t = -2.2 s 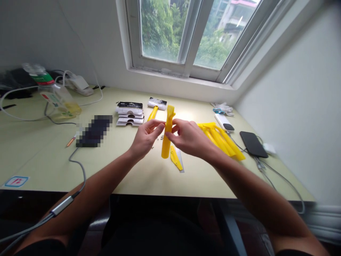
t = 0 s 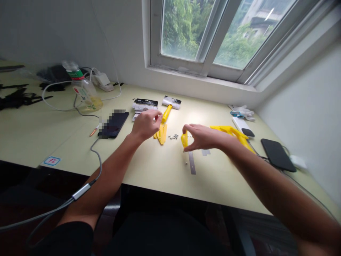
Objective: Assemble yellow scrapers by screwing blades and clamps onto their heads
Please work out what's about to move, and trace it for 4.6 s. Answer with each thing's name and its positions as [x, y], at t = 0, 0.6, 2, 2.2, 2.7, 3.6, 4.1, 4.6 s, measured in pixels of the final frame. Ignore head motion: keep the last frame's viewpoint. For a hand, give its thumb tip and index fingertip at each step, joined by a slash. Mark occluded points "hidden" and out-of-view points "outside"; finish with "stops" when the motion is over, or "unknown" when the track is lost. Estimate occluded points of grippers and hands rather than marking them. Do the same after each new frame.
yellow clamp plate: [184, 140] [162, 134] hidden hidden hidden hidden hidden hidden
steel scraper blade: [192, 163] [192, 163] [193, 162] [198, 168] [209, 185] [209, 145] hidden hidden
purple-handled screwdriver: hidden hidden [278, 220] [278, 220] [278, 220] [294, 192] [253, 172] [231, 172]
left hand: [162, 117]/[163, 118] [159, 114]/[159, 116] [177, 141]/[177, 143] [184, 155]/[183, 155] [185, 159]/[188, 152] [186, 159]/[188, 153] [176, 118]/[174, 115] [174, 112]/[175, 109]
right hand: [185, 150]/[184, 135] [170, 145]/[167, 136] [196, 176]/[189, 164] [203, 186]/[193, 170] [221, 206]/[202, 192] [215, 155]/[213, 154] [194, 155]/[198, 160] [193, 158]/[193, 160]

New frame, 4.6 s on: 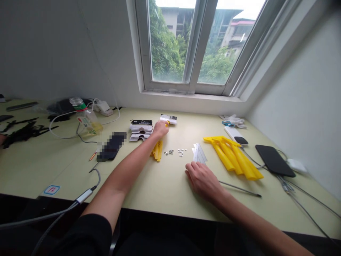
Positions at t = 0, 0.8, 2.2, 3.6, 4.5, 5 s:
yellow scraper with screwed-on clamp: [166, 125] [179, 148] [192, 138] [231, 125] [191, 144] [184, 151]
black and white cardboard sleeve: [168, 119] [185, 129] [189, 144] [167, 132] [147, 122] [147, 122]
purple-handled screwdriver: [224, 183] [212, 174] stops
steel scraper blade: hidden hidden [197, 119] [254, 115] [199, 124] [190, 130]
left hand: [167, 128]/[169, 125] [171, 146]/[167, 137] [183, 166]/[188, 149] [156, 134]/[157, 124] [136, 118]/[138, 113] unknown
right hand: [188, 172]/[189, 174] [180, 145]/[175, 145] [207, 133]/[198, 131] [246, 123]/[241, 123] [201, 133]/[202, 136] [193, 137]/[195, 140]

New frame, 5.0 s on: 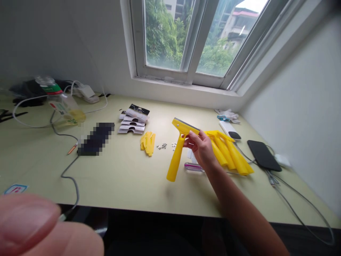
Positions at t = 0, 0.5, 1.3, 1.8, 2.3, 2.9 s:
yellow scraper with screwed-on clamp: [179, 147] [172, 149] [158, 167] [155, 170] stops
purple-handled screwdriver: [205, 169] [205, 169] [223, 167] [207, 145] [207, 142] [189, 132]
steel scraper blade: [187, 124] [185, 124] [177, 168] [178, 174] stops
right hand: [190, 132]/[191, 135] [187, 133]/[186, 133] [209, 169]/[203, 157] [216, 118]/[215, 136] [214, 116]/[212, 136] [190, 123]/[196, 106]

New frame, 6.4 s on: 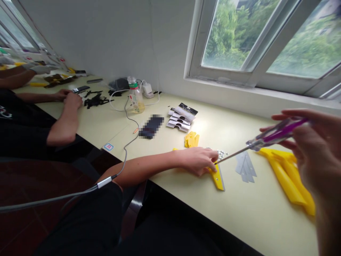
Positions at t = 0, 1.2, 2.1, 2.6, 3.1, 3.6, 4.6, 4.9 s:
yellow scraper with screwed-on clamp: [207, 166] [208, 164] [210, 162] [211, 163] [211, 163] [205, 161] [212, 157] [211, 156]
purple-handled screwdriver: [261, 142] [258, 135] [256, 131] [252, 132] [257, 133] [289, 135] [247, 154] [247, 154]
steel scraper blade: [222, 177] [222, 175] [223, 171] [224, 171] [224, 171] [223, 166] [237, 160] [238, 159]
left hand: [207, 171]/[214, 175] [210, 170]/[217, 174] [212, 167]/[218, 170] [212, 166]/[218, 170] [212, 165]/[216, 169] [214, 158]/[220, 154] [217, 164]/[214, 155] [219, 165]/[217, 152]
right hand: [281, 128]/[281, 110] [279, 122]/[273, 103] [265, 125]/[281, 95] [253, 128]/[262, 102] [263, 127]/[273, 103] [308, 125]/[340, 101] [228, 155]/[234, 149] [226, 153]/[229, 147]

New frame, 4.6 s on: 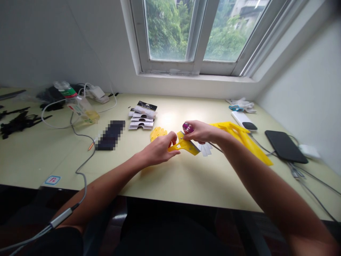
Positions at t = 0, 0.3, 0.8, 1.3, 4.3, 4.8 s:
yellow scraper with screwed-on clamp: [174, 147] [173, 146] [171, 148] [179, 156] stops
purple-handled screwdriver: [198, 135] [198, 135] [202, 132] [234, 137] hidden [218, 136]
steel scraper blade: [192, 142] [193, 142] [188, 139] [191, 157] stops
left hand: [179, 152]/[175, 145] [180, 152]/[177, 141] [178, 151]/[182, 137] [181, 162]/[187, 161] stops
right hand: [186, 140]/[189, 134] [183, 139]/[185, 133] [189, 136]/[195, 135] [246, 105]/[252, 121] unknown

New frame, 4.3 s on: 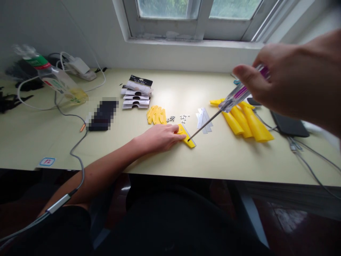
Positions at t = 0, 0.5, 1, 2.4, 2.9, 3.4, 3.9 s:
yellow scraper with screwed-on clamp: [176, 134] [176, 134] [177, 134] [177, 134] [176, 130] [164, 119] [165, 120]
purple-handled screwdriver: hidden [224, 107] hidden hidden [236, 126] hidden hidden
steel scraper blade: [189, 135] [189, 135] [190, 135] [189, 136] [190, 143] [188, 140] [192, 146]
left hand: [179, 140]/[185, 138] [179, 140]/[185, 138] [179, 140]/[185, 138] [178, 140]/[185, 138] [177, 136]/[185, 134] [163, 125]/[172, 122] [165, 127]/[174, 123]

